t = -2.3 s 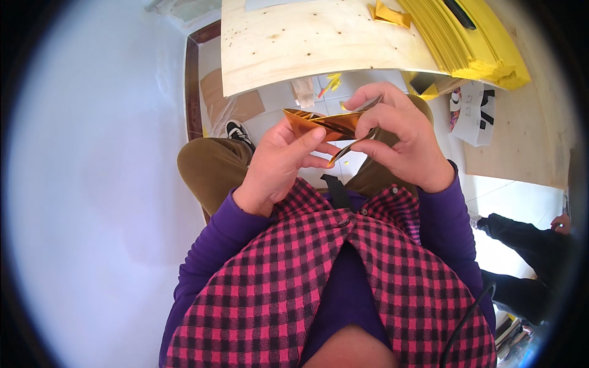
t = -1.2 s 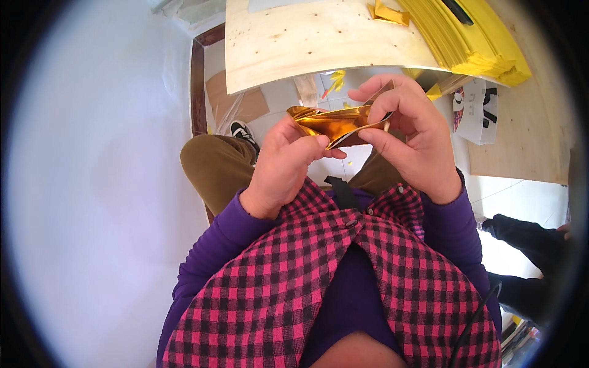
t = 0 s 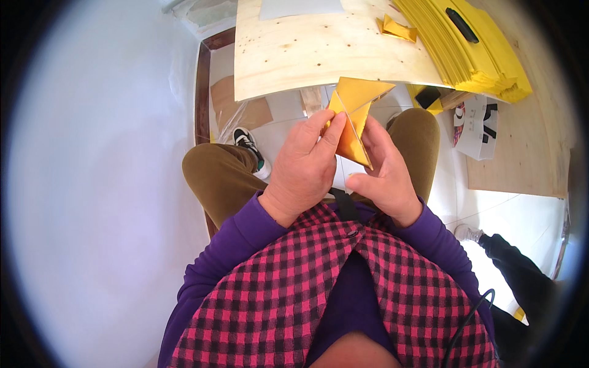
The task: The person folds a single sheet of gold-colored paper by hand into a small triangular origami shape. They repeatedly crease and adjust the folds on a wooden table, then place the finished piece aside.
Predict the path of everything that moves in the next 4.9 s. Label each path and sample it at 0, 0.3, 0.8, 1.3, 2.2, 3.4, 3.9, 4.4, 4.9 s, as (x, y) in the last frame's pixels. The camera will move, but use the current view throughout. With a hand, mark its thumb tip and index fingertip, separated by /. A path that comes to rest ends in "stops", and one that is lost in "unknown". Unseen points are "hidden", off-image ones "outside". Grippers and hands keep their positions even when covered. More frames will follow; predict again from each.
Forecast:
gold foil origami piece: (352, 118) (349, 129) (337, 131) (346, 134) (342, 124) (348, 128) (327, 98) (321, 71) (319, 75)
left hand: (327, 150)/(346, 117) (325, 136)/(318, 105) (312, 128)/(324, 128) (312, 140)/(333, 134) (316, 146)/(332, 132) (308, 125)/(315, 107) (304, 92)/(308, 85) (306, 82)/(300, 64) (313, 86)/(307, 68)
right hand: (347, 166)/(351, 106) (362, 150)/(351, 127) (356, 164)/(357, 140) (369, 145)/(377, 138) (358, 134)/(356, 122) (359, 131)/(344, 117) (346, 89)/(342, 90) (331, 64)/(339, 58) (318, 101)/(326, 68)

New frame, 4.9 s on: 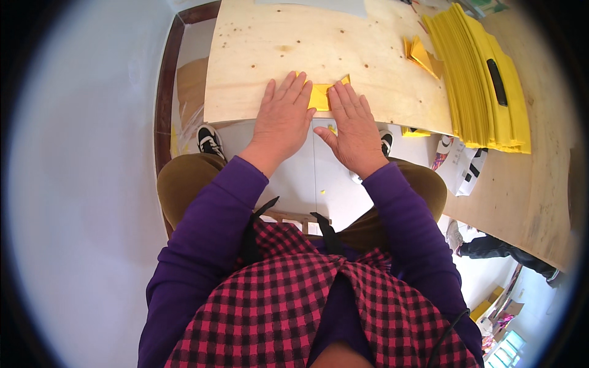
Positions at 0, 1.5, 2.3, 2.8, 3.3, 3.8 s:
gold foil origami piece: (320, 96) (333, 89) (329, 107) (330, 107) (332, 102) (328, 97)
left hand: (310, 109)/(308, 83) (351, 121)/(355, 93) (338, 102)/(350, 86) (336, 106)/(349, 86) (338, 108)/(357, 77) (342, 89)/(354, 76)
right hand: (314, 129)/(332, 87) (308, 147)/(319, 104) (324, 144)/(337, 101) (322, 150)/(338, 106) (324, 141)/(341, 97) (316, 150)/(328, 103)

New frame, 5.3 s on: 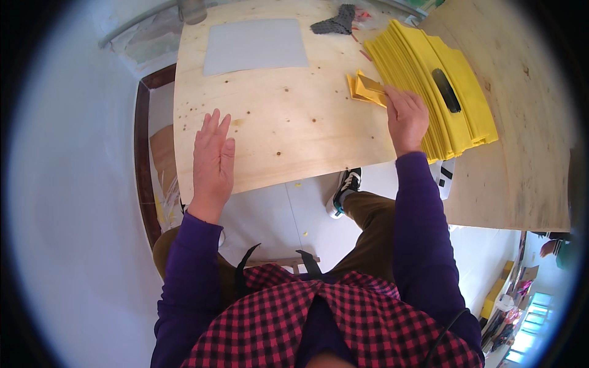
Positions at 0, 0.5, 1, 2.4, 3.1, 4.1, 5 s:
stack of folded gold papers: (361, 90) (361, 90) (365, 92) (264, 171) (217, 146) (241, 149) (265, 122)
black stapler: (445, 90) (445, 90) (445, 90) (445, 90) (445, 90) hidden (446, 102)
left hand: (230, 140)/(229, 116) (235, 141)/(231, 118) (239, 138)/(235, 117) (259, 167)/(258, 148) (211, 160)/(214, 155) (229, 151)/(229, 152) (255, 112)/(223, 95)
right hand: (383, 102)/(383, 91) (381, 101)/(392, 96) (370, 92)/(381, 95) (283, 160)/(290, 150) (277, 34)/(280, 19) (276, 46)/(276, 32) (450, 112)/(455, 99)

